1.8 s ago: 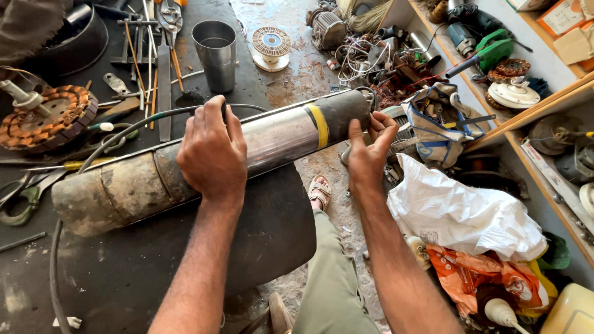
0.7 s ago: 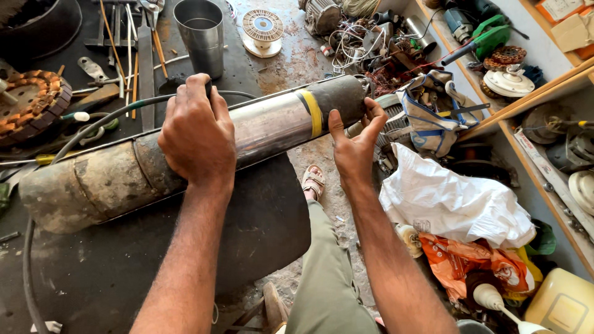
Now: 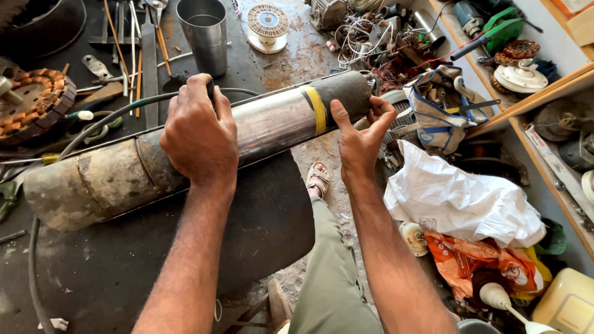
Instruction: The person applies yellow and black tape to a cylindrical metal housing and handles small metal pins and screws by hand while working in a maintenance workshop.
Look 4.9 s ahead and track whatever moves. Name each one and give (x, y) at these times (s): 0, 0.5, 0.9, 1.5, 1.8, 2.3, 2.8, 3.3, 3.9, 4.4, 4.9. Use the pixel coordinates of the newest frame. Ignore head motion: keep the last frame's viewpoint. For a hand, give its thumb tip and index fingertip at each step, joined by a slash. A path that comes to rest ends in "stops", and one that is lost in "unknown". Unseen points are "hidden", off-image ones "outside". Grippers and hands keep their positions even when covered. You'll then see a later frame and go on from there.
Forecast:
small black tape roll: (211, 90) (212, 92) (209, 90) (208, 87) (205, 84) (202, 81) (198, 78) (196, 77) (202, 78) stops
left hand: (217, 90)/(202, 80) (216, 89)/(202, 79) (215, 89)/(200, 79) (211, 83)/(199, 76) (208, 80)/(197, 75) (206, 81)/(194, 73) (206, 82)/(192, 76) (206, 76)/(191, 68) (211, 78)/(199, 71) (206, 75)/(194, 69) (207, 74)/(197, 69)
right hand: (337, 106)/(371, 98) (336, 100)/(369, 92) (355, 93)/(364, 81) (352, 121)/(333, 90) (356, 126)/(337, 91) (350, 139)/(341, 103) (340, 165)/(339, 114) (329, 166)/(334, 129) (338, 116)/(377, 95) (338, 114)/(381, 92) (336, 113)/(375, 95)

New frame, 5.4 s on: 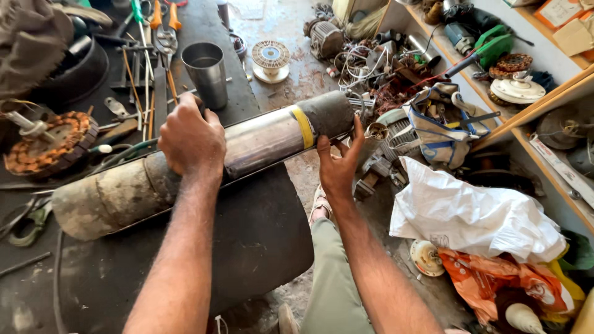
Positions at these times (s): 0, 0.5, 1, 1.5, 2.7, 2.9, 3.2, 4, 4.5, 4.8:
right hand: (321, 136)/(357, 115) (321, 141)/(357, 116) (324, 149)/(329, 142) (328, 139)/(329, 138) (314, 145)/(319, 108) (315, 126)/(317, 106) (317, 127)/(318, 109) (322, 130)/(316, 110) (322, 111)/(319, 94) (317, 110)/(317, 89)

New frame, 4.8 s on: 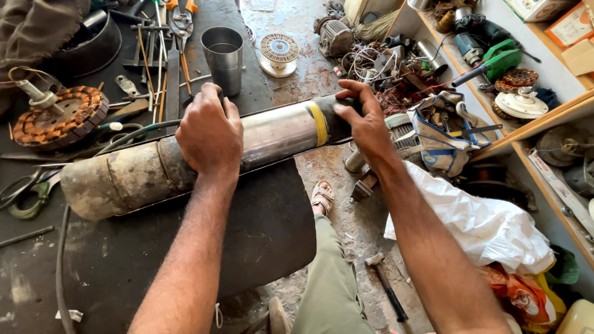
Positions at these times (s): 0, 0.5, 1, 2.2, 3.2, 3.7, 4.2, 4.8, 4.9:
cylindrical metal pump with yellow tape band and cable: (213, 155) (217, 156) (228, 164) (221, 162) (239, 153) (228, 154) stops
small black tape roll: (221, 97) (222, 103) (158, 121) (167, 123) (181, 111) stops
left hand: (225, 99)/(213, 92) (226, 103)/(216, 98) (172, 117)/(160, 108) (178, 119)/(167, 113) (189, 110)/(180, 107) stops
right hand: (337, 105)/(338, 84) (328, 111)/(335, 88) (201, 110)/(226, 115) (355, 84)/(360, 76) (347, 113)/(378, 93) (349, 104)/(374, 88) (354, 101)/(378, 90) (337, 109)/(371, 90) (346, 104)/(370, 91)

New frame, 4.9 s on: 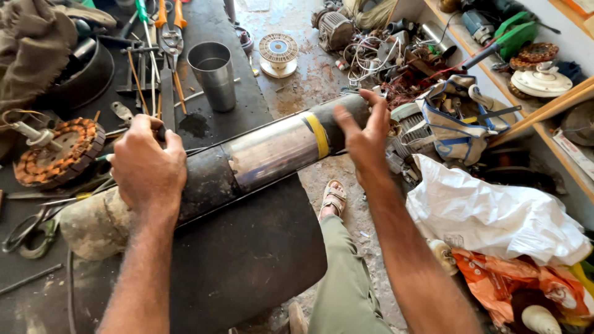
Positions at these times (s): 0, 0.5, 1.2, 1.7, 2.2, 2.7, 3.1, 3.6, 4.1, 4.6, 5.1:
right hand: (337, 108)/(362, 91) (332, 113)/(361, 93) (338, 133)/(360, 101) (331, 151)/(356, 102) (338, 138)/(358, 106) (340, 133)/(356, 110) (333, 138)/(357, 107) (338, 137)/(354, 109) (336, 137)/(356, 108) (335, 131)/(354, 106) (335, 119)/(353, 110)

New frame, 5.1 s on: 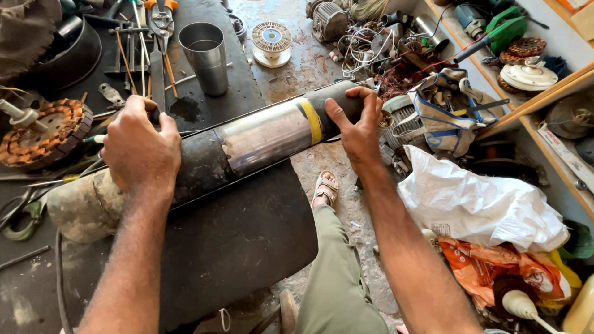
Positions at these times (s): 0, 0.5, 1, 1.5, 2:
cylindrical metal pump with yellow tape band and cable: (206, 159) (208, 167) stops
small black tape roll: (154, 114) (152, 123) (151, 131) stops
left hand: (164, 116)/(149, 110) (162, 121)/(146, 119) (161, 127)/(146, 124) stops
right hand: (329, 104)/(348, 95) (333, 109)/(356, 104) (330, 112)/(356, 104) (333, 120)/(356, 106) (327, 116)/(355, 102)

